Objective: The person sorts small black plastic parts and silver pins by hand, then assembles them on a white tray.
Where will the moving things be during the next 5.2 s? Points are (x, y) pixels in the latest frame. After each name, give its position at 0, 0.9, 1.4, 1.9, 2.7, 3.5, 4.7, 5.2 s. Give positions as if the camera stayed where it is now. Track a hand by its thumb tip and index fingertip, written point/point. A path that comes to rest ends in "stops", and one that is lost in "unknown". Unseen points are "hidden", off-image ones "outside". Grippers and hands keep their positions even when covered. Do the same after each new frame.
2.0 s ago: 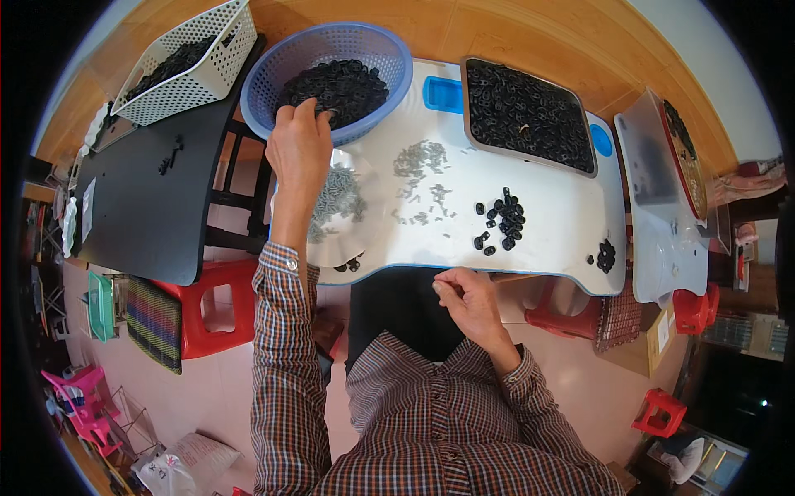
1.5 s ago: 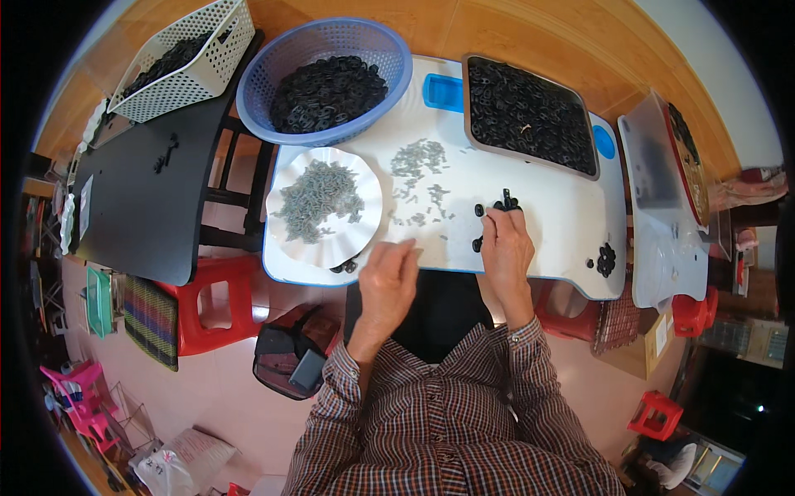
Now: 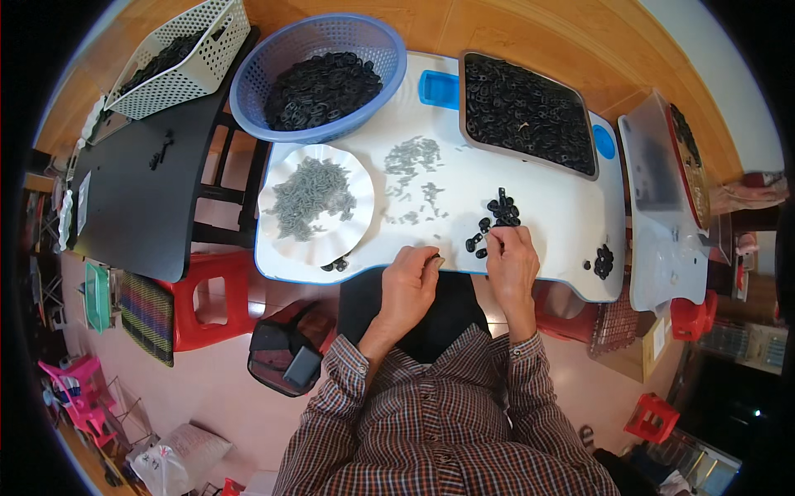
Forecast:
black oval plastic part: hidden hidden (481, 235) (463, 245) (453, 252) (445, 257) stops
left hand: (435, 262)/(434, 252) (421, 246)/(419, 237) (404, 216)/(403, 210) (419, 229)/(416, 225) (447, 269)/(453, 261) (430, 256)/(441, 257) stops
right hand: (494, 237)/(496, 231) (489, 227)/(492, 221) (484, 237)/(487, 232) (464, 251)/(467, 246) (459, 258)/(458, 251) (455, 263)/(452, 250) (450, 268)/(450, 260) (451, 268)/(452, 258)

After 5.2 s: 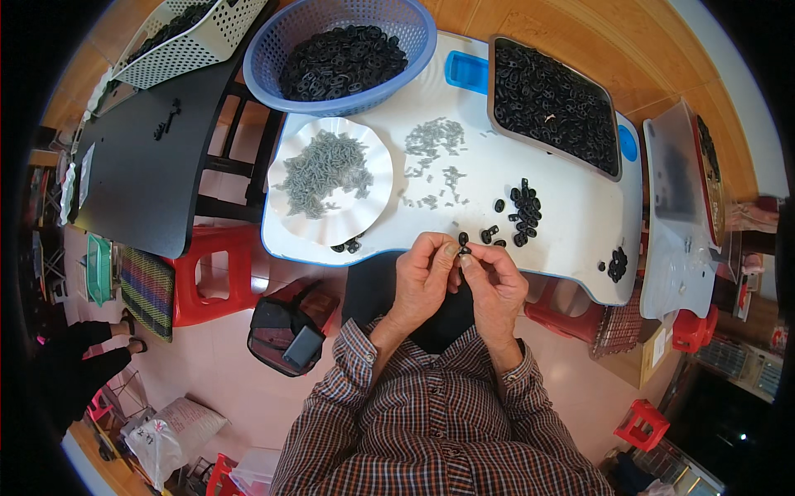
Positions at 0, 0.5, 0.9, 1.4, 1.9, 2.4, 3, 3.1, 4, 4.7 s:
black oval plastic part: (463, 237) (463, 237) (463, 237) (463, 237) (467, 243) (470, 250) (467, 257) (469, 259) (462, 264) (461, 266)
black oval plastic part: (465, 250) (465, 256) (465, 259) (486, 256) (490, 254) (492, 254) (486, 255) (485, 256) (480, 263) (473, 260)
left hand: (453, 247)/(457, 250) (455, 253)/(455, 258) (442, 253)/(447, 256) (462, 244)/(456, 233) (470, 249)/(467, 233) (466, 251)/(462, 241) (463, 265)/(468, 244) (464, 268)/(469, 247) (458, 273)/(462, 249) (459, 273)/(459, 259)
right hand: (469, 258)/(471, 248) (467, 263)/(470, 256) (468, 266)/(469, 260) (488, 264)/(488, 254) (492, 262)/(493, 253) (492, 262)/(494, 252) (489, 263)/(489, 251) (488, 265)/(487, 253) (481, 271)/(483, 258) (479, 268)/(478, 257)

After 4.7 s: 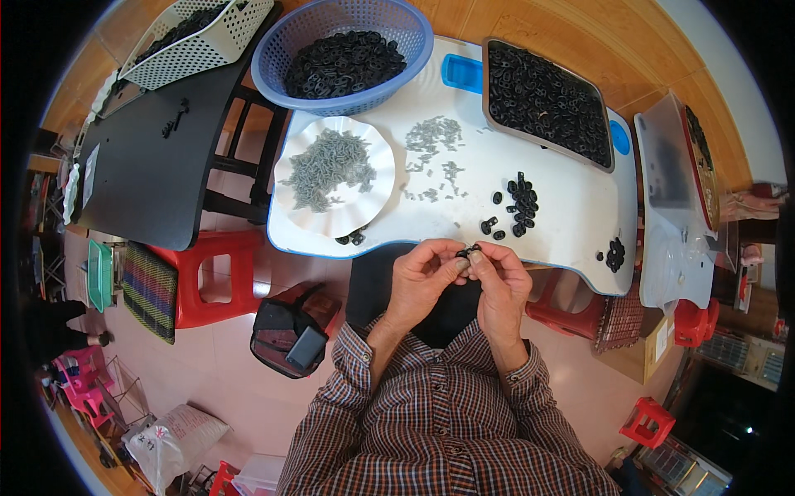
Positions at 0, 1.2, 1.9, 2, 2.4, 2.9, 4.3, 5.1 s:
black oval plastic part: (462, 253) (456, 256) (458, 262) (457, 262) (456, 264) (452, 267) (443, 258) hidden
left hand: (460, 262)/(460, 249) (455, 269)/(456, 243) (458, 273)/(461, 251) (458, 274)/(462, 251) (455, 275)/(459, 255) (452, 277)/(457, 258) (444, 267)/(449, 250) (372, 147)/(363, 131)
right hand: (479, 256)/(478, 245) (474, 266)/(473, 257) (470, 267)/(470, 261) (469, 267)/(469, 259) (468, 267)/(464, 264) (465, 269)/(461, 271) (459, 266)/(456, 264) (500, 246)/(512, 233)

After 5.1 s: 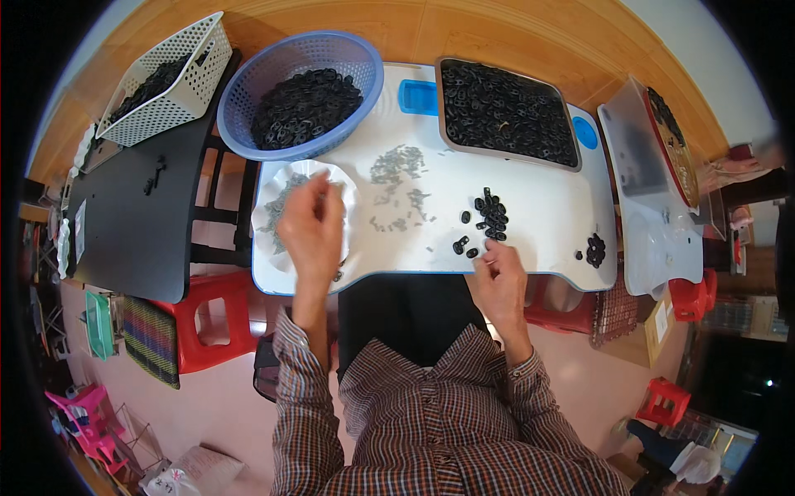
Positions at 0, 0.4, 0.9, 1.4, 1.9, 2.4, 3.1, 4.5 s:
left hand: (338, 189)/(328, 174) (428, 265)/(425, 250) (425, 255)/(425, 244) stops
right hand: (475, 263)/(484, 249) (484, 240)/(500, 220) (528, 138)/(528, 130) (493, 123)/(510, 106) (534, 112)/(542, 104) (526, 103)/(530, 95) (513, 117)/(530, 98) (505, 170)/(508, 161)

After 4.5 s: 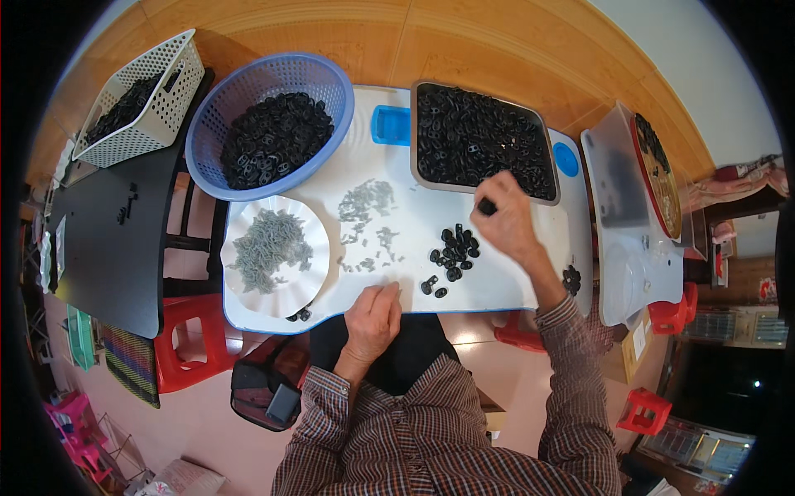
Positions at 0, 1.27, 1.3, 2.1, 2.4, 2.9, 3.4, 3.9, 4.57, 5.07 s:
handful of black plastic parts: (487, 207) (462, 224) (462, 224) (472, 228) (472, 228) (472, 228) (472, 228) (472, 228) (472, 228) hidden
handful of black plastic parts: hidden hidden hidden hidden hidden hidden (498, 133) (497, 131) (512, 128) (480, 218)
right hand: (480, 206)/(484, 197) (462, 231)/(463, 218) (463, 230)/(464, 218) (522, 154)/(527, 142) (503, 142)/(522, 121) (487, 143)/(508, 117) (483, 145)/(498, 118) (483, 143)/(492, 118) (503, 136)/(508, 117) (474, 223)/(475, 206)

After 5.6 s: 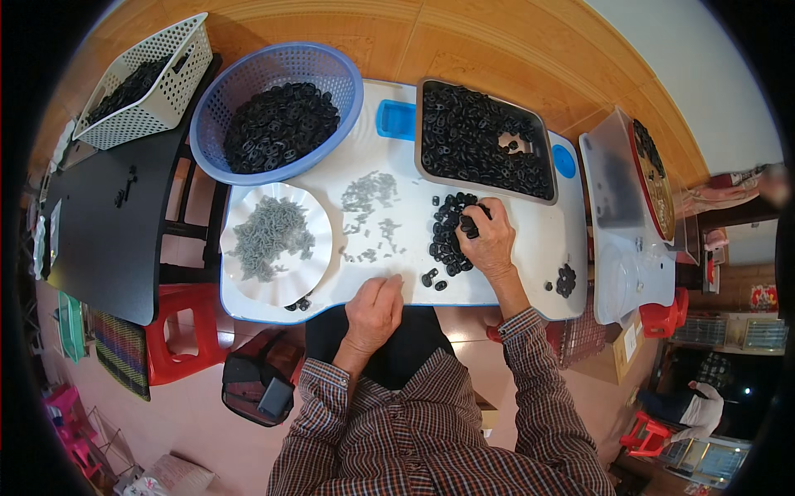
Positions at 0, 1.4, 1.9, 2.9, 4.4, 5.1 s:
left hand: (395, 291)/(397, 278) (399, 289)/(400, 277) (445, 276)/(439, 261) (395, 302)/(392, 293) (311, 267)/(317, 273) (373, 299)/(379, 314)
right hand: (465, 226)/(468, 213) (523, 229)/(526, 218) (516, 229)/(517, 218) (464, 295)/(468, 291) (389, 318)/(391, 312) (387, 314)/(391, 307)

